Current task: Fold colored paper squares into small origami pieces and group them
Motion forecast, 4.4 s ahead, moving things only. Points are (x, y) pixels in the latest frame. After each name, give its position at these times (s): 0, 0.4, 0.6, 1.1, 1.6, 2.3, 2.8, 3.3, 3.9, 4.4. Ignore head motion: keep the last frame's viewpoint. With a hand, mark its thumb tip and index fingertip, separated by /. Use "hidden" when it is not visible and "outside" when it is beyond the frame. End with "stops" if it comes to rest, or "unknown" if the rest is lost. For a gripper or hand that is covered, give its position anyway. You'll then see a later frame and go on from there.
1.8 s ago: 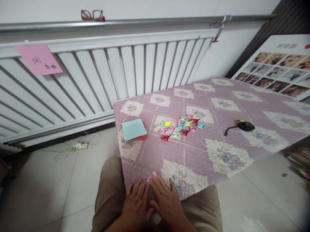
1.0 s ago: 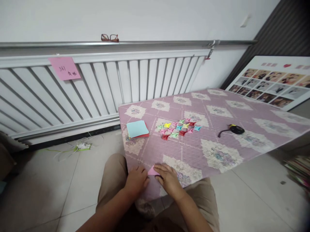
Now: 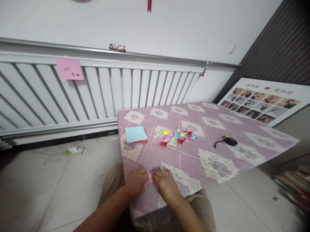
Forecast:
pink folded origami paper: (151, 177) (152, 169) (152, 169) (157, 173) (158, 174) (161, 186) (162, 196) (158, 198) (158, 192) (160, 188)
left hand: (147, 178)/(147, 180) (144, 170)/(148, 163) (150, 174)/(151, 167) (152, 183)/(160, 176) (155, 188)/(166, 182) (155, 190)/(157, 194) (154, 195)/(159, 201) (150, 198)/(157, 206) (154, 199)/(154, 201) (158, 194)/(159, 179)
right hand: (154, 178)/(151, 176) (157, 170)/(156, 174) (156, 172)/(156, 177) (158, 176)/(160, 184) (160, 182)/(163, 189) (163, 184)/(164, 187) (164, 197)/(164, 205) (163, 211)/(154, 206) (159, 204)/(154, 199) (163, 190)/(166, 201)

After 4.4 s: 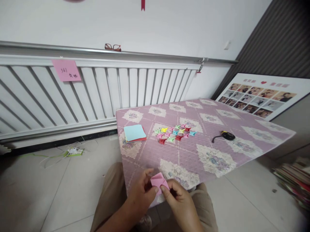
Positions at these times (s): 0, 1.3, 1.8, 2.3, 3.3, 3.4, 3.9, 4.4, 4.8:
pink folded origami paper: (159, 183) (162, 192) (163, 193) (162, 195) (162, 190) (162, 189) (157, 183) (155, 178) (154, 180)
left hand: (157, 189)/(157, 175) (160, 200)/(163, 203) (159, 194)/(161, 190) (156, 188)/(155, 193) (158, 199)/(157, 205) (158, 199)/(156, 205) (157, 186)/(157, 187) (150, 176)/(152, 178) (149, 179)/(150, 178)
right hand: (162, 185)/(164, 195) (165, 183)/(164, 189) (166, 184)/(168, 193) (165, 185)/(167, 195) (167, 179)/(167, 190) (167, 178)/(167, 189) (162, 174)/(160, 182) (160, 176)/(163, 185) (160, 180)/(161, 186)

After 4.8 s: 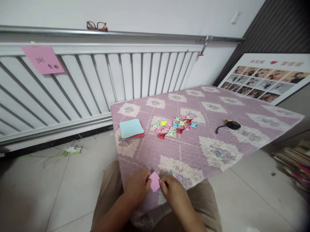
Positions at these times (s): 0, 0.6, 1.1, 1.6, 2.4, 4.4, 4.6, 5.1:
left hand: (149, 180)/(150, 178) (148, 179)/(149, 177) (148, 179)/(149, 179) (149, 179)/(147, 182) (148, 185)/(146, 186) unknown
right hand: (161, 180)/(162, 187) (159, 181)/(158, 178) (158, 180)/(160, 181) (158, 180)/(159, 186) (158, 185)/(157, 188) unknown

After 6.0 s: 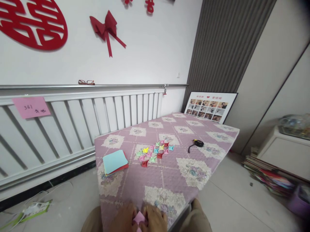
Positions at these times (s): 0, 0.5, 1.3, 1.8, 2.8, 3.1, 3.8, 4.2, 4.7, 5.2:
left hand: (131, 224)/(134, 218) (133, 225)/(134, 224) (132, 229)/outside (130, 227)/outside (131, 221)/(128, 226) (131, 220)/(128, 226) (131, 221)/(133, 219) (133, 224)/(138, 220) stops
right hand: (146, 224)/(144, 217) (142, 226)/(142, 224) (145, 227)/(140, 227) (143, 222)/(142, 226) (140, 217)/(144, 225) (140, 216)/(144, 225) (140, 218)/(145, 224) (144, 218)/(146, 224) (143, 219)/(146, 225) outside/(134, 222)

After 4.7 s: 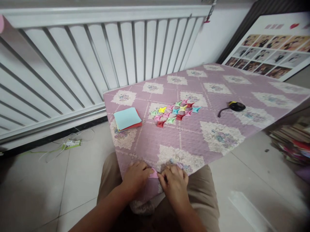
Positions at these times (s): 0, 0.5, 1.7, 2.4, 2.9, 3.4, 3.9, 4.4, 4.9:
pink folded origami paper: (154, 174) (153, 172) (153, 173) (153, 173) (150, 175) (149, 170) (151, 167) (154, 169) (155, 169)
left hand: (148, 173)/(154, 172) (149, 174)/(152, 172) (143, 190)/(146, 178) (143, 190)/(147, 177) (142, 190)/(147, 177) (142, 178)/(147, 166) (149, 167)/(153, 167) (152, 165)/(155, 163) (151, 166)/(155, 165)
right hand: (160, 173)/(162, 177) (154, 187)/(150, 174) (162, 192)/(156, 177) (164, 193)/(159, 177) (155, 179)/(150, 171) (155, 174)/(152, 175) (155, 170)/(153, 170) (154, 167)/(151, 164) (156, 167)/(156, 168)

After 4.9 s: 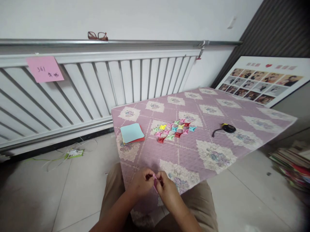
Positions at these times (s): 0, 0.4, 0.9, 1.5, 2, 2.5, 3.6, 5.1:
left hand: (152, 178)/(155, 178) (150, 179)/(154, 179) (153, 183)/(157, 178) (155, 181)/(152, 183) (157, 182)/(156, 183) (157, 184)/(157, 187) (155, 186)/(154, 191) (154, 181)/(155, 182)
right hand: (156, 179)/(156, 180) (160, 185)/(154, 188) (158, 188)/(152, 188) (157, 183)/(154, 184) (158, 177)/(156, 180) (160, 175)/(160, 179) (161, 171)/(161, 180) (162, 183)/(158, 183)

